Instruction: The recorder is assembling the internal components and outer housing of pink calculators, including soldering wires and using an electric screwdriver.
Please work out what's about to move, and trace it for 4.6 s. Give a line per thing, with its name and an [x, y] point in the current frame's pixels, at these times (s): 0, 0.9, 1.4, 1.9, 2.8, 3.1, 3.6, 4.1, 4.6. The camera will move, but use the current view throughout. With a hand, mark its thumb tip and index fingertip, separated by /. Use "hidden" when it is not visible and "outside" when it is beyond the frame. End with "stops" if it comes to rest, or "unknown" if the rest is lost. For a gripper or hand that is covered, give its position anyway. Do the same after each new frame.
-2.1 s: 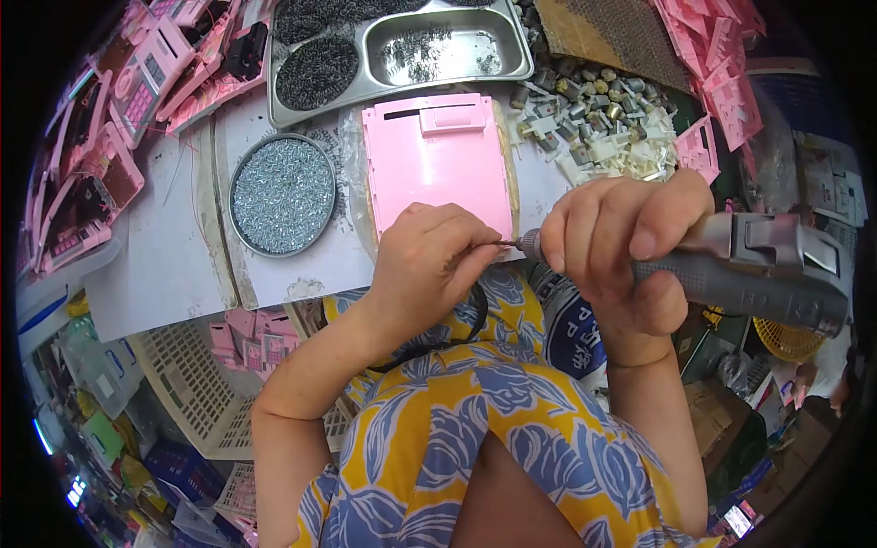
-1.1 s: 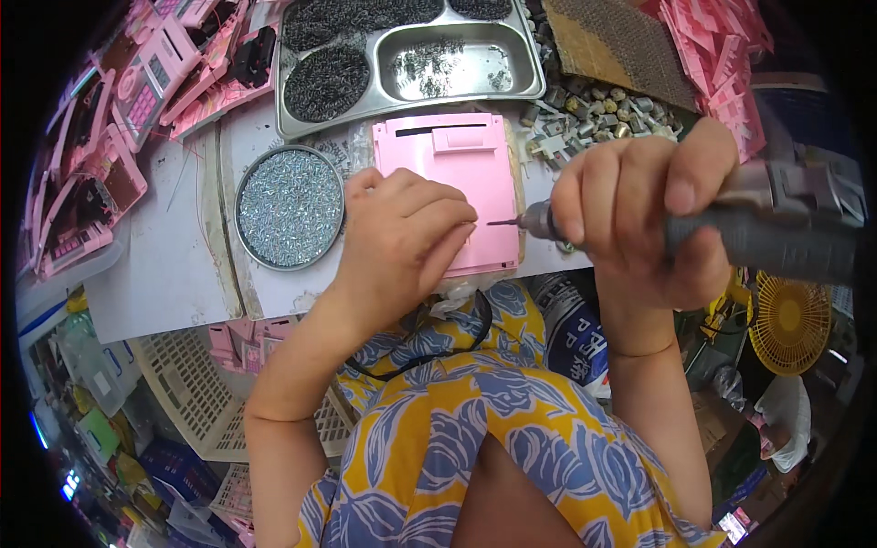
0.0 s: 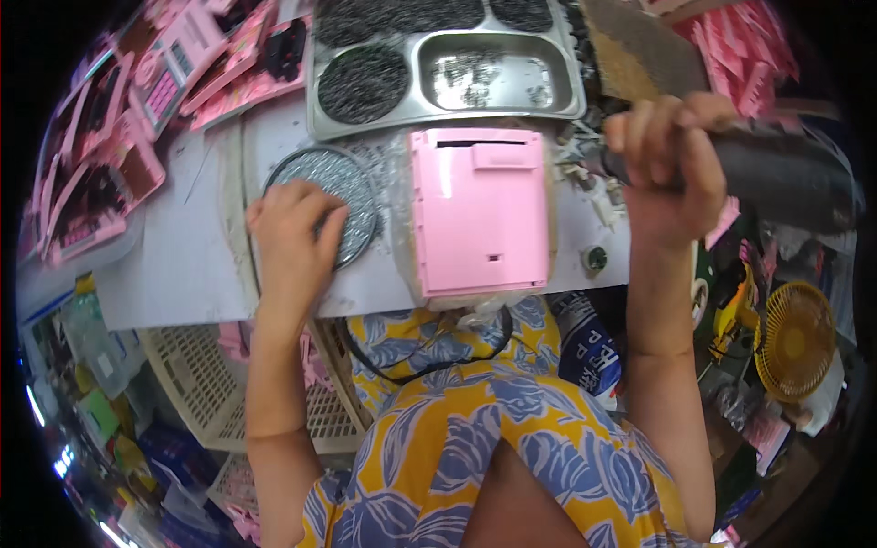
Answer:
gray electric screwdriver: [733, 171] [743, 223] [733, 294] [703, 150] [646, 78] [616, 150] [554, 131] [640, 107] [634, 287]
left hand: [338, 210]/[329, 204] [436, 250]/[437, 265] [415, 252]/[425, 290] [409, 235]/[414, 256] [399, 206]/[401, 193] [419, 220]/[412, 206] [350, 205]/[339, 195] [330, 185]/[319, 191] [421, 271]/[425, 264]
right hand: [687, 139]/[693, 110] [797, 258]/[770, 171] [703, 436]/[695, 285] [651, 105]/[594, 64] [396, 65]/[388, 50] [434, 171]/[433, 122] [382, 176]/[409, 155] [440, 135]/[461, 115] [460, 405]/[481, 285]

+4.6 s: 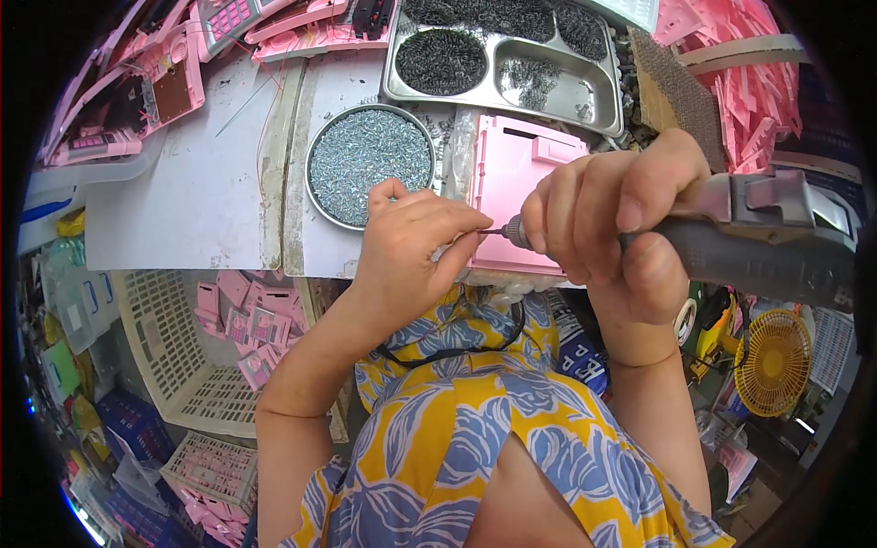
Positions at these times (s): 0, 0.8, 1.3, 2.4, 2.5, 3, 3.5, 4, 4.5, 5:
gray electric screwdriver: [699, 238] [621, 323] [809, 300] [598, 65] stops
closed pink calculator housing: [523, 192] [531, 193] [516, 227] hidden hidden hidden hidden hidden hidden hidden
open pink calculator housing with brown circuit board: hidden hidden hidden [286, 63] [454, 161] [518, 202] [525, 208] [525, 205] [521, 212] [525, 199]
left hand: [473, 239]/[480, 232] [463, 232]/[488, 216] [517, 220]/[514, 183] [285, 162]/[274, 155] [395, 274]/[394, 255] [475, 272]/[480, 263] [522, 296]/[538, 263] [527, 313]/[548, 298] [438, 277]/[429, 275] [468, 290]/[471, 271]
right hand: [666, 253]/[639, 198] [484, 298]/[517, 282] [830, 328]/[826, 293] [563, 229]/[506, 230] [564, 170]/[461, 175] [559, 210]/[573, 222] [568, 263]/[592, 249] [563, 311]/[569, 265] [497, 305]/[497, 273] [484, 303]/[483, 270]

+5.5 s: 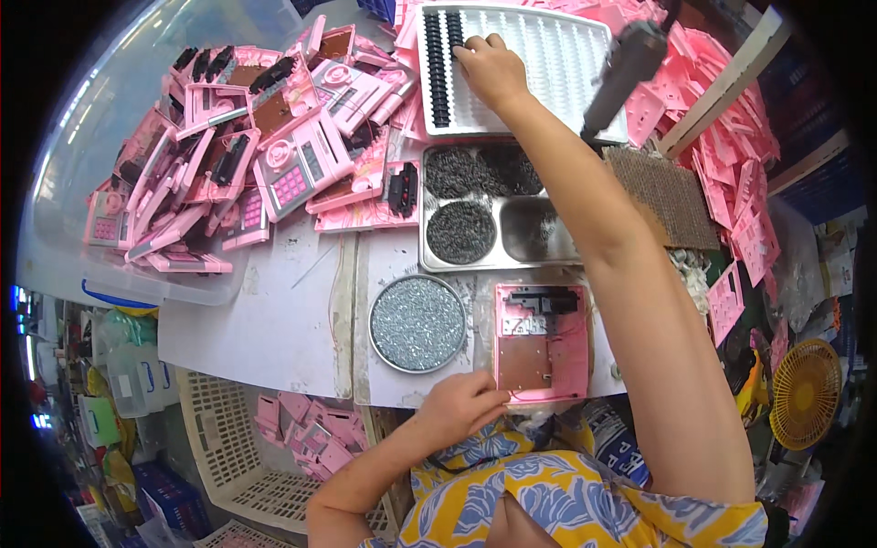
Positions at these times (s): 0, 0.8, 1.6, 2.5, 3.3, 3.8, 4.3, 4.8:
open pink calculator housing with brown circuit board: [541, 342] [524, 340] [521, 340] [535, 337] stops
small round black speaker: hidden [478, 191] [556, 375] stops
white plastic latch: hidden hidden hidden [652, 316] [563, 388] [624, 348] [567, 352] [560, 352]
small metal spring: hidden hidden hidden hidden [547, 380] [549, 366] [550, 352] hidden
left hand: [503, 413]/[505, 399] [490, 407]/[491, 395] [488, 408]/[494, 395] [562, 210]/[555, 194] [546, 381]/[544, 370] [548, 365]/[547, 360] [537, 375]/[540, 368] [539, 380]/[544, 370]
right hand: [465, 61]/[459, 58] [492, 189]/[494, 139] [555, 388]/[568, 379] [648, 324]/[646, 306] [573, 407]/[573, 389] [620, 362]/[623, 337] [579, 364]/[580, 346] [565, 364]/[566, 350]

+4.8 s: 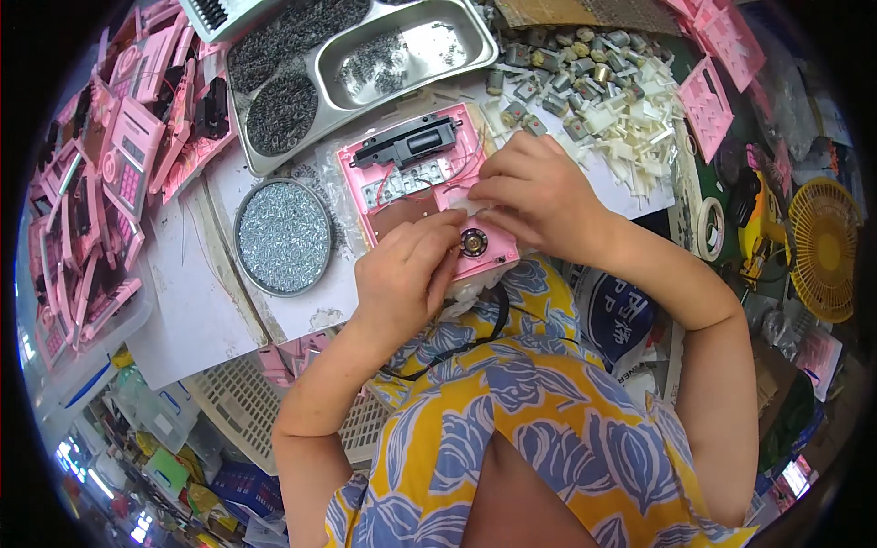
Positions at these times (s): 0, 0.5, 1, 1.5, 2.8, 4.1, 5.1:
small silver motor: hidden hidden [518, 178] [598, 179] [580, 212] [490, 269] [469, 164]
left hand: [457, 249]/[456, 236] [457, 265]/[457, 236] [500, 203]/[496, 174] [592, 92]/[591, 83] [492, 269]/[495, 253] [472, 276]/[468, 267] [395, 213]/[387, 209]
right hand: [491, 218]/[484, 198] [587, 111]/[589, 95] [527, 206]/[520, 169] [607, 198]/[585, 159] [577, 238]/[565, 186] [508, 280]/[497, 264] [486, 167]/[478, 149]

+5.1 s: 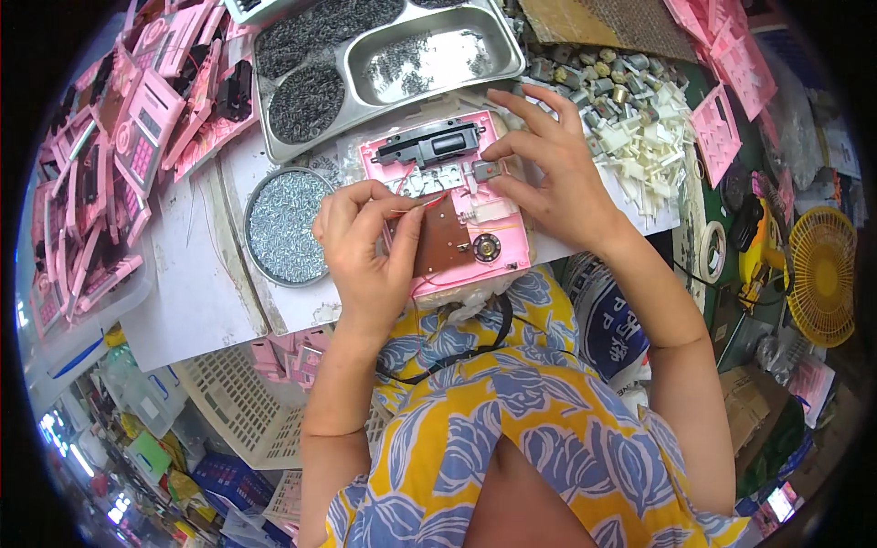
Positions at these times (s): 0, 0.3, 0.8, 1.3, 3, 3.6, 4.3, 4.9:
black soldering iron: hidden hidden hidden hidden hidden [605, 240] [589, 250] [598, 236]
left hand: [410, 213]/[403, 208] [418, 193]/[410, 191] [446, 207]/[443, 178] [431, 201]/[423, 186] [465, 199]/[457, 195] [475, 188]/[468, 179] [476, 188]/[470, 176] [479, 185]/[471, 173]
right hand: [502, 176]/[496, 157] [505, 176]/[506, 157] [475, 187]/[478, 179] [454, 191]/[455, 179] [786, 250]/[785, 256] [577, 233]/[582, 209] [563, 248]/[575, 225] [571, 233]/[584, 208]

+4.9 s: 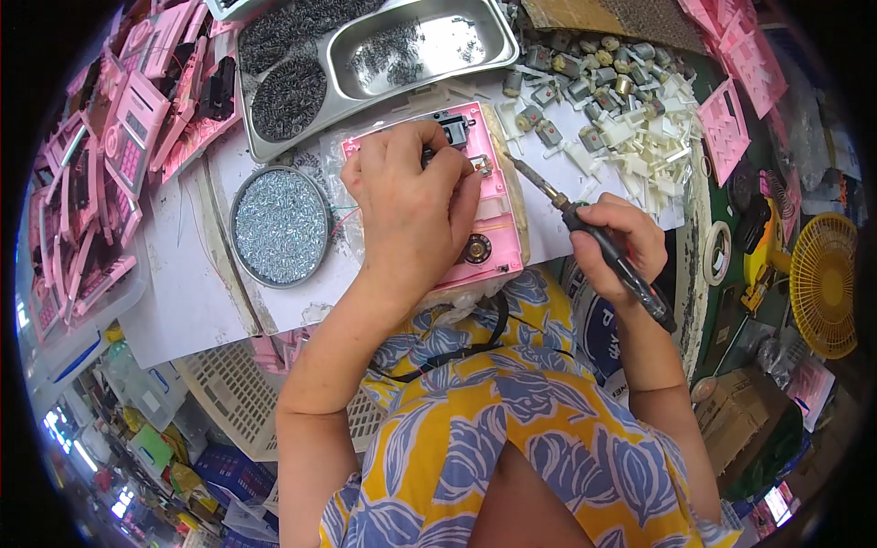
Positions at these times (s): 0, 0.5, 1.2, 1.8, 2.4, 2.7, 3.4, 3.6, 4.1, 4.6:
black soldering iron: [596, 238] [584, 232] [604, 235] [586, 176] [498, 139] [496, 149] [577, 193] [571, 209] [547, 211] [548, 215]
left hand: [470, 182]/[461, 169] [470, 177]/[461, 164] [470, 174]/[463, 169] [431, 174]/[428, 169] [441, 186]/[446, 182] [435, 181]/[441, 182] [425, 178]/[412, 176] [420, 172]/[408, 172] stops
right hand: [568, 234]/[582, 208] [550, 231]/[562, 205] [580, 236]/[594, 211] [549, 190]/[561, 137] [454, 170]/[442, 81] [456, 176]/[458, 92] [541, 206]/[548, 160] [546, 216]/[552, 179] [514, 216]/[516, 182] [523, 218]/[516, 194]

